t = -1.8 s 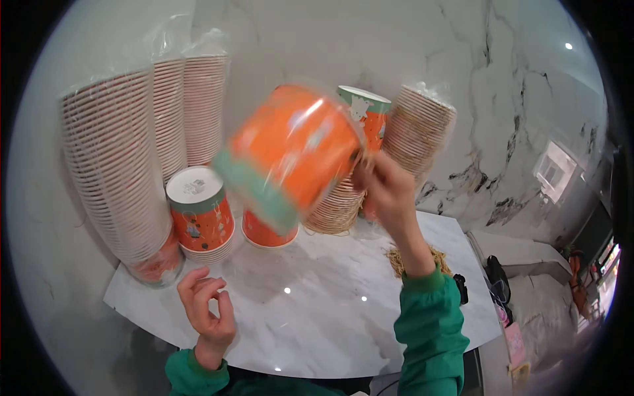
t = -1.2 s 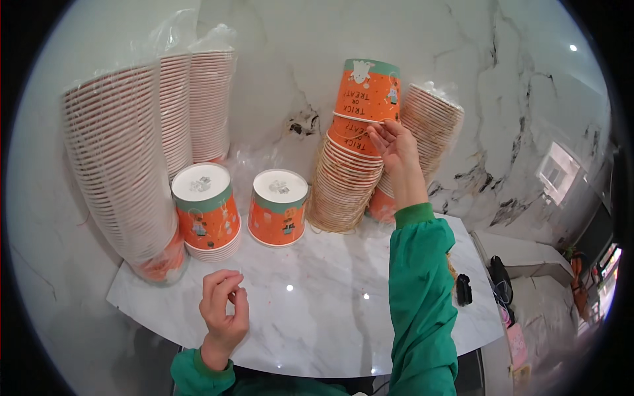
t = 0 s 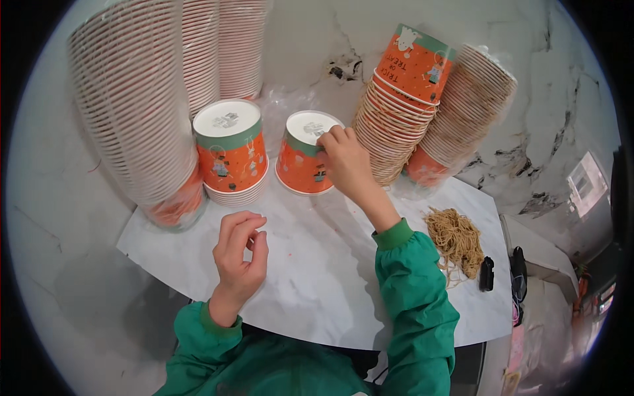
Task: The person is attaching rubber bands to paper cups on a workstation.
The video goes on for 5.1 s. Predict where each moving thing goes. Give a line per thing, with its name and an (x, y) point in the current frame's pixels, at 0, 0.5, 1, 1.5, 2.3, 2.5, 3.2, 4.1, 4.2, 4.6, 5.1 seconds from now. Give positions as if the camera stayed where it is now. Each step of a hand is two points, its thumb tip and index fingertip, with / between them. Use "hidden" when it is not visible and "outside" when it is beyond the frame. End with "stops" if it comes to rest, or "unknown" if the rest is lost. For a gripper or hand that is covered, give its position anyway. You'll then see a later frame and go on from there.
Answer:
orange Halloween paper cup with green base: (308, 153) (326, 176) (371, 195) (401, 200) (429, 186) (411, 191) (408, 193) (354, 263) (363, 264) (364, 273) (367, 275)
orange Halloween paper cup with green base: hidden (279, 195) (312, 204) (346, 202) (328, 143) (318, 135) (308, 139) (317, 155) stops
left hand: (259, 234)/(261, 221) (278, 222)/(285, 210) (298, 226)/(307, 229) (341, 231)/(342, 219) (296, 147)/(301, 152) (299, 142)/(296, 153) (276, 158)/(282, 155) (324, 221)/(320, 221) (335, 222)/(329, 221) (349, 231)/(356, 225) (357, 233)/(371, 222)
right hand: (323, 156)/(322, 145) (380, 190)/(385, 184) (422, 228)/(429, 221) (431, 234)/(437, 231) (454, 226)/(448, 216) (444, 226)/(438, 216) (443, 233)/(436, 215) (406, 220)/(400, 209) (388, 226)/(386, 214) (380, 227)/(389, 226) (380, 227)/(389, 228)

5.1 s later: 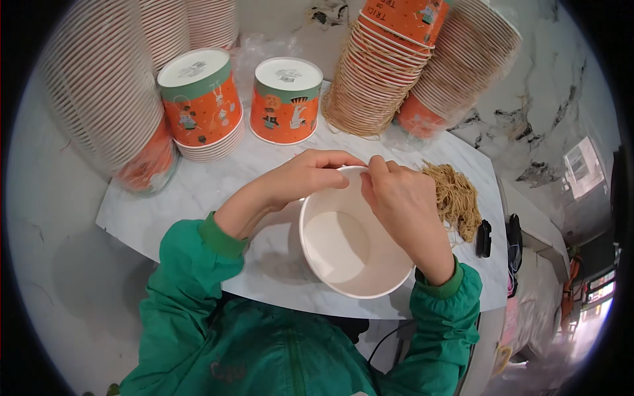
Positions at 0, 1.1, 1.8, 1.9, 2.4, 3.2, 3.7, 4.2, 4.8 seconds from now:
orange Halloween paper cup with green base: (355, 233) (335, 189) (327, 166) stops
strand of tan twine: hidden hidden hidden hidden (373, 248) (361, 243) (339, 257) (343, 237) (342, 242)
left hand: (343, 184)/(359, 172) (315, 236)/(329, 226) (310, 210)/(332, 198) (310, 218)/(334, 207) (333, 278)/(360, 250) (307, 252)/(306, 253) (325, 258)/(329, 254) (288, 218)/(295, 212) (320, 245)/(330, 241)
right hand: (369, 178)/(379, 179) (437, 212)/(437, 210) (432, 205)/(433, 203) (429, 207)/(431, 206) (348, 277)/(345, 270) (405, 243)/(408, 235) (333, 268)/(335, 244) (346, 243)/(348, 238) (348, 247)/(350, 238)

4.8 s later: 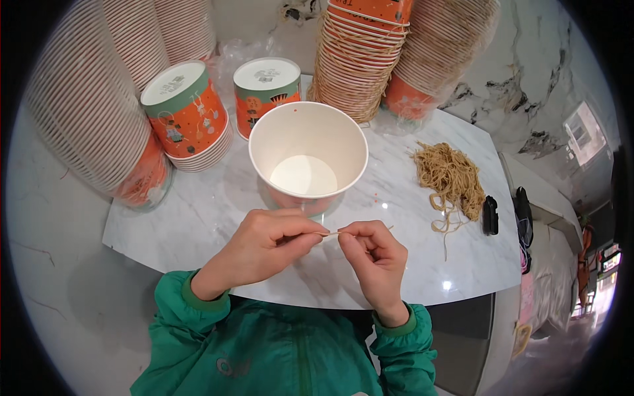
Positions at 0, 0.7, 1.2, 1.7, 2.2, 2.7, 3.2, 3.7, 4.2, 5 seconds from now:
orange Halloween paper cup with green base: (308, 158) (308, 158) (309, 162) (308, 166) (305, 168) (306, 164) (293, 158) stops
strand of tan twine: (335, 234) (337, 222) (340, 224) (338, 220) (333, 223) (332, 214) (328, 210) (316, 219) (320, 215) (320, 231)
left hand: (313, 239)/(322, 234) (288, 209)/(301, 192) (314, 203)/(329, 191) (325, 210)/(337, 197) (322, 187)/(331, 181) (329, 195)/(327, 197) (288, 162)/(285, 158) (294, 235)/(294, 231) (312, 220)/(312, 213) (304, 220)/(299, 219)
right hand: (342, 239)/(343, 229) (331, 225)/(336, 224) (344, 210)/(345, 211) (340, 204)/(341, 207) (337, 203)/(338, 204) (335, 202)/(337, 204) (322, 233)/(313, 227) (313, 228)/(302, 218) (311, 235)/(305, 232) (338, 239)/(340, 234)

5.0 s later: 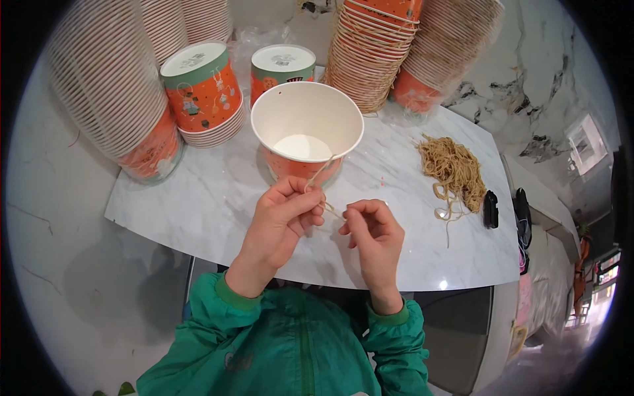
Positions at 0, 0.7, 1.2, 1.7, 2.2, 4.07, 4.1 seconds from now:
strand of tan twine: (329, 205) (324, 199) (297, 188) (297, 180) (299, 185) (324, 199) (324, 199)
left hand: (314, 193)/(309, 192) (312, 201)/(311, 199) (289, 198)/(287, 189) (283, 193)/(286, 177) (288, 193)/(285, 187) (317, 185)/(320, 185) (320, 185)/(322, 185)
right hand: (346, 215)/(347, 211) (326, 211)/(328, 203) (302, 191)/(300, 181) (306, 185)/(304, 179) (309, 189)/(306, 179) (335, 200)/(325, 202) (335, 200)/(325, 202)

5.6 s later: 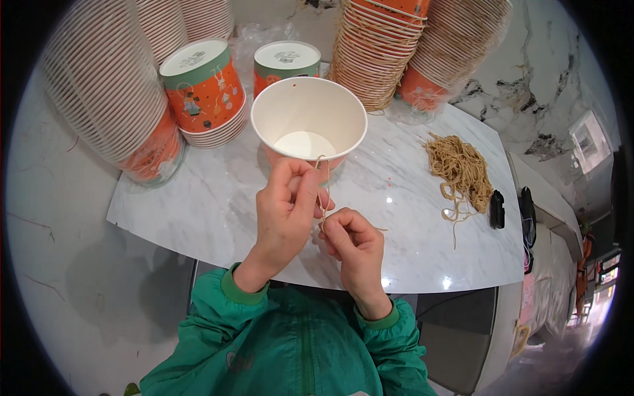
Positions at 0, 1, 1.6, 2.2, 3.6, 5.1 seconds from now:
strand of tan twine: (324, 208) (333, 219) (304, 267) (317, 245) (326, 176) (285, 208)
left hand: (313, 173)/(315, 173) (317, 238)/(344, 228) (305, 176)/(330, 161) (291, 168)/(289, 152) (292, 162)/(293, 149) (274, 150)/(276, 136)
right hand: (328, 223)/(322, 227) (332, 257)/(320, 255) (309, 317)/(298, 308) (326, 315)/(322, 307) (307, 183)/(320, 165) (344, 266)/(323, 258)

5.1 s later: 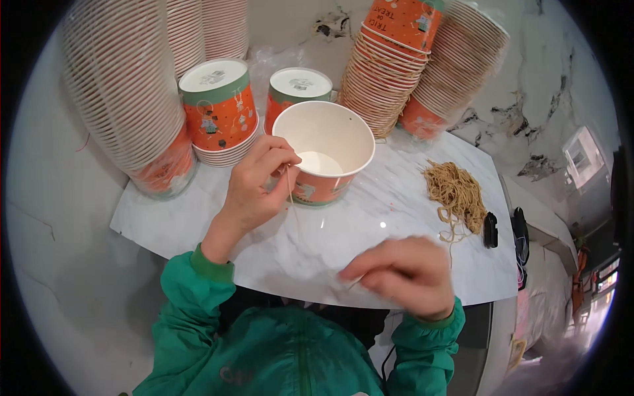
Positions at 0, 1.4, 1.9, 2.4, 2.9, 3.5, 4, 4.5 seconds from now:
orange Halloween paper cup with green base: (322, 151) (327, 157) (327, 157) (327, 157) (337, 153) (351, 151) stops
strand of tan twine: (298, 229) (352, 157) (352, 157) (352, 157) (372, 195) (379, 179) (400, 174) (388, 182)

